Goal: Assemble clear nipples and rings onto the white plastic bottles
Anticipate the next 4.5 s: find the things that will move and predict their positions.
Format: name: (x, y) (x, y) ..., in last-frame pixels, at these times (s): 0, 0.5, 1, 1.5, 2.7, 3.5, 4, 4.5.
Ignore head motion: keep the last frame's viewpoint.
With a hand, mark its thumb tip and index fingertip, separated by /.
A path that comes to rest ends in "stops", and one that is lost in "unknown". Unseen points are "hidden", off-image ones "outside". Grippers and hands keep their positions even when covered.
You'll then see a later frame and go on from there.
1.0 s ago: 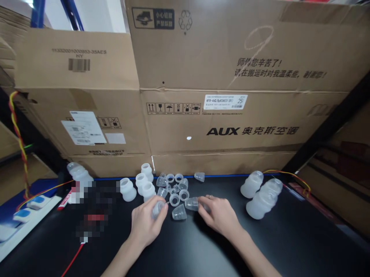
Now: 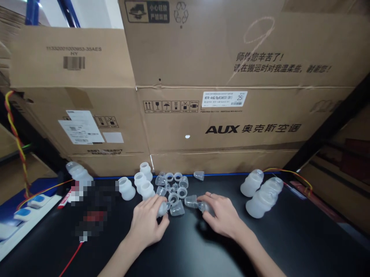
white plastic bottle: (155, 212) (155, 213) (147, 217) (146, 213) (145, 212) (146, 212) (148, 212) (144, 214)
white plastic bottle: (208, 209) (209, 210) hidden hidden (213, 200) hidden hidden hidden
clear dome cap: (177, 209) (178, 207) (184, 215) (174, 250) (174, 250) (174, 250) (174, 250) (175, 228)
left hand: (165, 212)/(167, 205) (168, 207)/(168, 206) (171, 211)/(167, 213) (166, 208)/(164, 212) (168, 209)/(165, 212) (169, 211)/(165, 213) (169, 214)/(167, 213) (167, 208)/(164, 209)
right hand: (207, 212)/(197, 203) (203, 207)/(199, 206) (198, 208)/(195, 210) (194, 208)/(190, 205) (204, 194)/(204, 201) (196, 202)/(199, 208) (203, 209)/(205, 214) (195, 252)/(192, 245)

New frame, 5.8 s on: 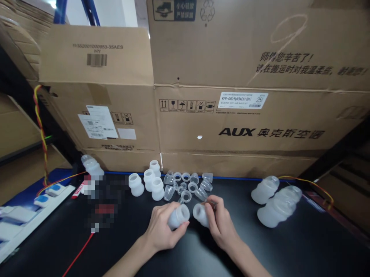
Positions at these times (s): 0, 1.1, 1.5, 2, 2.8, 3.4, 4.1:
white plastic bottle: (177, 218) (172, 226) (175, 230) (175, 231) (174, 231) (171, 212) (171, 217)
white plastic bottle: (202, 215) (208, 233) (204, 232) (204, 234) (203, 234) (192, 237) (186, 231)
left hand: (184, 222)/(183, 217) (172, 201)/(182, 215) (175, 204)/(187, 219) (173, 201)/(186, 219) (172, 202)/(187, 218) (179, 219)/(178, 203) (181, 229)/(182, 208)
right hand: (208, 207)/(207, 202) (206, 203)/(191, 220) (204, 205)/(189, 220) (201, 206)/(188, 222) (199, 206)/(187, 221) (196, 228)/(186, 218) (185, 242)/(187, 220)

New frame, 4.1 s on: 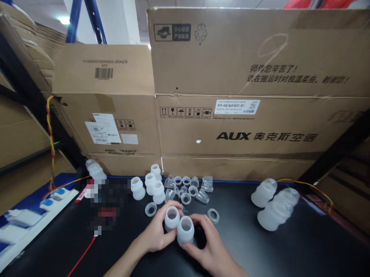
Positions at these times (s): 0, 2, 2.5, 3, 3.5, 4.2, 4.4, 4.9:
white plastic bottle: (172, 219) (135, 210) (145, 200) stops
white plastic bottle: (186, 232) (119, 224) (131, 212) stops
white plastic bottle: (273, 214) (273, 214) (273, 214) (273, 214) (268, 197) (270, 210) (272, 220) (204, 240)
white plastic bottle: (288, 199) (288, 199) (288, 199) (288, 199) hidden hidden hidden (229, 247)
capped white plastic bottle: (264, 193) (264, 193) (264, 193) (264, 193) (264, 193) (264, 193) (270, 190) (292, 198)
clear screw ring: (151, 209) (157, 235) (180, 223) (186, 219) (186, 219) (190, 206) stops
left hand: (181, 231)/(182, 210) (139, 216)/(125, 212) (140, 214)/(130, 204) (99, 202)/(91, 205) (136, 212)/(135, 207) (190, 217)/(191, 208) (188, 217)/(193, 211) (193, 225)/(191, 205)
right hand: (185, 245)/(187, 222) (153, 249)/(161, 236) (184, 232)/(183, 232) (202, 217)/(194, 204) (261, 187)/(279, 183) (274, 190)/(288, 183) (282, 196)/(288, 187) (220, 230)/(210, 214)

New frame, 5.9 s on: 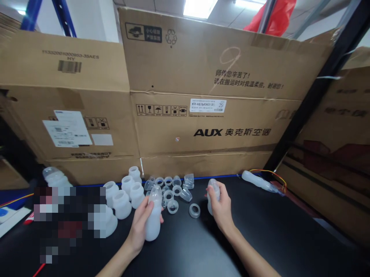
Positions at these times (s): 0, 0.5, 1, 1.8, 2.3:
white plastic bottle: (153, 218) (152, 221) (149, 212) (148, 213) (143, 214)
white plastic bottle: (213, 198) (205, 192) (205, 195) (206, 199) (204, 199)
clear dome cap: (156, 192) (159, 197) (157, 198) (156, 194) (148, 195)
clear dome cap: (213, 185) (198, 185) (199, 188) (200, 191) (198, 191)
left hand: (154, 203)/(159, 207) (161, 205)/(158, 217) (159, 208)/(156, 210) (155, 205)/(154, 199) (150, 205)/(148, 196)
right hand: (210, 189)/(211, 187) (201, 193)/(201, 185) (199, 195)/(206, 193) (204, 191)/(203, 198) (205, 194)/(199, 192)

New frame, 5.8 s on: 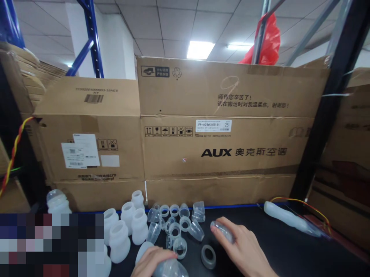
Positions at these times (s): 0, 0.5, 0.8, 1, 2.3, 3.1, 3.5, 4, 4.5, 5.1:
white plastic bottle: (225, 234) (224, 235) (228, 235) (225, 240) outside outside (223, 262) (217, 255) (211, 257) outside
clear dome cap: (216, 227) (214, 228) (218, 225) (215, 233) hidden outside outside (181, 276) (193, 270) (193, 270)
clear ring with nipple: hidden hidden hidden hidden hidden hidden (210, 256) (212, 254) (220, 238) (202, 265)
right hand: (214, 228)/(213, 231) (213, 230)/(211, 230) (215, 224)/(224, 244) (212, 228)/(227, 250) outside/(186, 246) outside/(182, 238) (216, 262)/(200, 233) (208, 247)/(212, 244) (223, 236)/(217, 234) (207, 244)/(202, 260)

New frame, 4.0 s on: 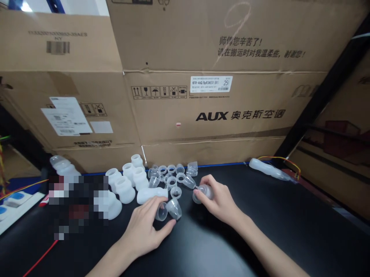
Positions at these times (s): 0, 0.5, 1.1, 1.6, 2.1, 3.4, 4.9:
white plastic bottle: (203, 195) (197, 196) (172, 213) (169, 210) (165, 204) (171, 220) (171, 220)
clear dome cap: (174, 209) (183, 204) (183, 204) (183, 204) (183, 204) hidden hidden
clear ring with nipple: (199, 195) (206, 184) (190, 201) hidden hidden (176, 204) (182, 226)
clear silicone nipple: (161, 212) hidden hidden hidden hidden (166, 211) (168, 216)
left hand: (170, 219)/(168, 206) (174, 228)/(173, 199) (173, 221)/(174, 203) (171, 216)/(170, 200) (168, 208)/(166, 196) (170, 209)/(170, 219) (159, 206)/(164, 223)
right hand: (197, 191)/(200, 189) (208, 182)/(204, 182) (194, 188)/(190, 198) (191, 196)/(192, 176) (192, 199)/(190, 181) (185, 212)/(175, 197) (181, 217)/(185, 235)

